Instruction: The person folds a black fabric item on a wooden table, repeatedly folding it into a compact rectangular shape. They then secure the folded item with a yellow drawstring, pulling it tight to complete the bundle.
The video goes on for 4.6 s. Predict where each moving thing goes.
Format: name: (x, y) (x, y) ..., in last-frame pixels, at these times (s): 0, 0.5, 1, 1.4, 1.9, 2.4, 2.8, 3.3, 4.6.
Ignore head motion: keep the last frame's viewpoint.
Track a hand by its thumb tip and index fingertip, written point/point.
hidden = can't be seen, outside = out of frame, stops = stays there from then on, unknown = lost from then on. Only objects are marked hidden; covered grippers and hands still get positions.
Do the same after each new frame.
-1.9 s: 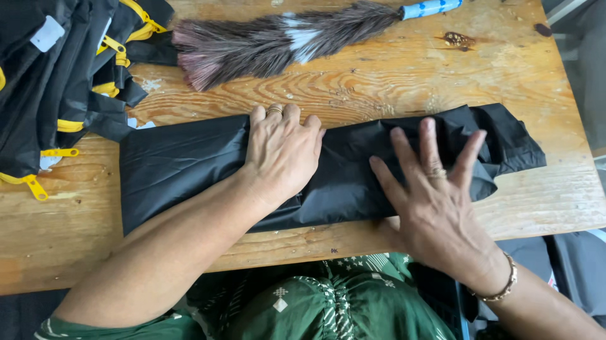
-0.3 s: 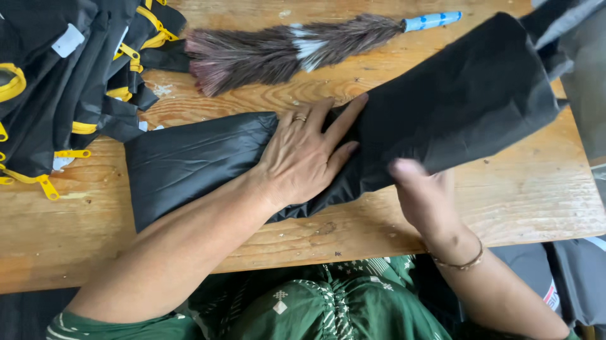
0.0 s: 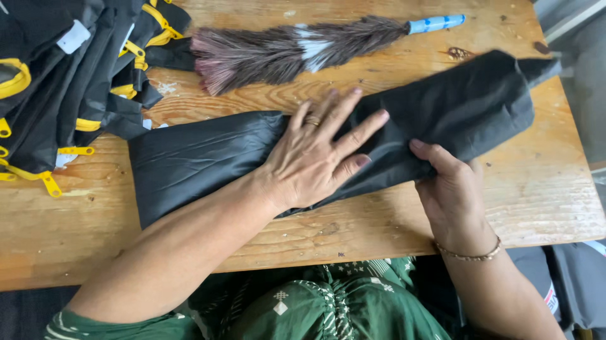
black folded fabric item: (346, 146) (340, 140) (340, 135) (333, 136) (331, 136) (332, 138) (333, 142) stops
left hand: (369, 160)/(385, 115) (377, 174)/(392, 131) (376, 161)/(367, 105) (369, 150)/(359, 102) (364, 149)/(349, 102) (372, 158)/(371, 116) (374, 164)/(363, 108) (363, 164)/(365, 120) (367, 156)/(370, 117)
right hand: (412, 142)/(426, 119) (445, 124)/(444, 107) (436, 122)/(439, 105) (459, 120)/(554, 88) (365, 106)/(370, 92) (364, 97)/(366, 93) (356, 102)/(353, 90) (347, 148)/(356, 94) (401, 193)/(398, 172)

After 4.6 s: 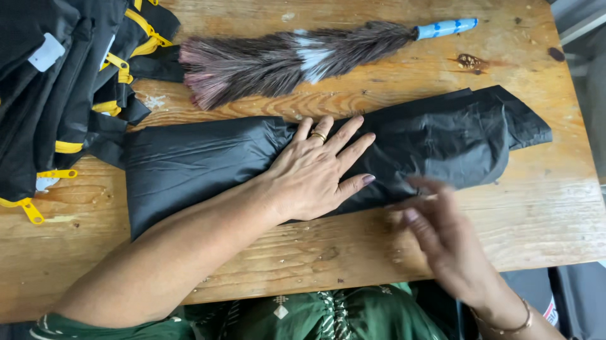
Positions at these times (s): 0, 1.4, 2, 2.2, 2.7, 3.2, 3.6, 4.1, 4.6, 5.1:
black folded fabric item: (336, 162) (349, 157) (343, 151) (339, 154) (296, 163) (307, 156) (285, 163) (268, 168) (248, 173) (244, 176)
left hand: (369, 178)/(372, 134) (372, 177)/(384, 133) (360, 203)/(358, 188) (287, 169)/(297, 127) (258, 189)/(294, 136) (269, 165)/(281, 106) (267, 179)/(281, 124) (259, 187)/(284, 138) (198, 188)/(237, 148) (153, 187)/(165, 145)
right hand: (405, 219)/(401, 193) (414, 146)/(436, 121) (386, 166)/(399, 152) (384, 167)/(397, 149) (375, 170)/(384, 145) (370, 165)/(390, 125) (328, 187)/(366, 141) (345, 163)/(354, 101) (328, 181)/(300, 157) (307, 190)/(276, 170)

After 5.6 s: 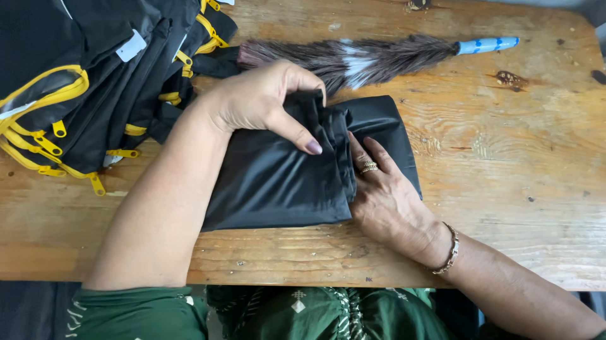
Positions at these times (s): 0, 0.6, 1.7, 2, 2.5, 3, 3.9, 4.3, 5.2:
black folded fabric item: (308, 165) (309, 172) (363, 190) (364, 193) (338, 184) (342, 188) (352, 181) (355, 182) (349, 181)
left hand: (319, 155)/(318, 130) (331, 164)/(328, 131) (375, 157)/(344, 148) (380, 157)/(340, 135) (372, 179)/(367, 131) (372, 181)/(381, 142) (345, 244)/(364, 158) (344, 228)/(357, 152) (355, 207)/(379, 170)
right hand: (352, 195)/(332, 175) (341, 228)/(368, 170) (421, 165)/(434, 146) (412, 180)/(422, 151) (381, 215)/(397, 183) (386, 229)/(365, 202) (377, 221)/(363, 192) (388, 269)/(417, 221) (372, 255)/(376, 242)

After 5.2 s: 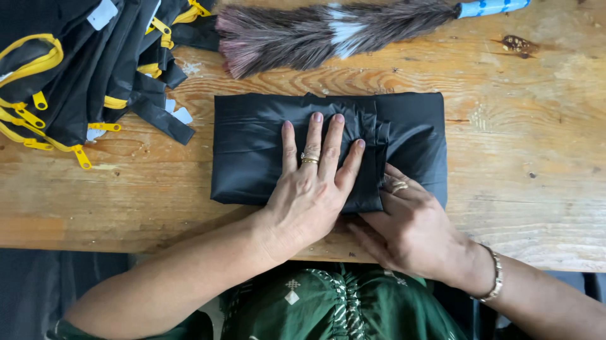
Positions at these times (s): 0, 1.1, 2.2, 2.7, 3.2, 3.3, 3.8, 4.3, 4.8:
black folded fabric item: (329, 153) (337, 143) (382, 149) (393, 133) (414, 117) (417, 117) (372, 137) (358, 139) (360, 143)
left hand: (338, 181)/(362, 142) (358, 171)/(366, 129) (372, 193)/(369, 146) (398, 192)/(403, 137) (386, 176)/(398, 141) (393, 176)/(402, 132) (394, 159)/(392, 111) (331, 144)/(335, 130) (329, 133)/(327, 133)
right hand: (349, 228)/(356, 216) (440, 149)/(470, 108) (482, 215)/(494, 112) (392, 207)/(499, 130) (418, 158)/(517, 59) (419, 156)/(517, 59) (392, 193)/(414, 137) (396, 182)/(391, 148) (393, 187)/(379, 161)

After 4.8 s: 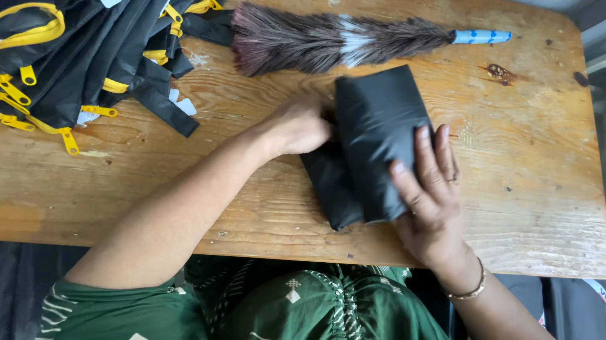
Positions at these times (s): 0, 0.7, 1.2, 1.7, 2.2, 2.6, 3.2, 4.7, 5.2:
black folded fabric item: (369, 149) (364, 149) (366, 147) (352, 153) (356, 151) (357, 153) (365, 151) (395, 97) (405, 93)
left hand: (337, 138)/(334, 138) (381, 90)/(332, 94) (351, 96)/(319, 96) (390, 63)/(334, 105) (387, 74)/(358, 83) (387, 77)/(354, 81) (377, 137)/(376, 98) (361, 152)/(347, 61) (372, 139)/(358, 65)
right hand: (400, 193)/(393, 166) (382, 189)/(347, 179) (363, 209)/(405, 123) (333, 211)/(373, 113) (335, 199)/(375, 110) (333, 198)/(374, 115) (343, 209)/(395, 116) (406, 149)/(450, 78) (477, 117)/(464, 104)

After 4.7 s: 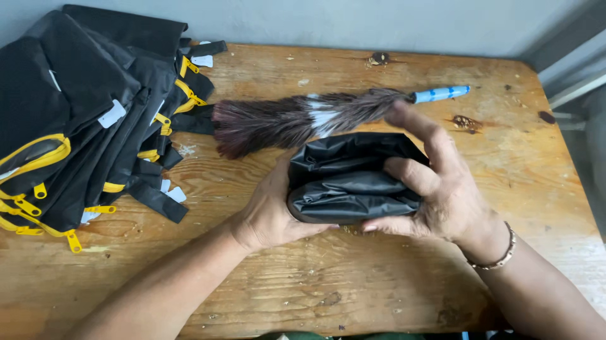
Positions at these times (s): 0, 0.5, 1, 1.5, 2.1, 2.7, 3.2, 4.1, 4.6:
black folded fabric item: (352, 179) (358, 180) (350, 201) (353, 159) (341, 214) (341, 184) (345, 185) (362, 184) (356, 192)
left hand: (334, 226)/(309, 147) (336, 221)/(314, 159) (312, 220)/(339, 177) (336, 231)/(316, 113) (345, 230)/(350, 177) (326, 188)/(318, 173) (317, 188)/(302, 189) (359, 204)/(337, 179) (375, 209)/(320, 203)
right hand: (366, 230)/(392, 167) (419, 204)/(415, 180) (357, 262)/(367, 155) (370, 207)/(388, 154) (359, 263)/(397, 201) (376, 218)/(387, 171) (379, 216)/(388, 187) (392, 213)/(402, 193) (392, 213)/(399, 203)

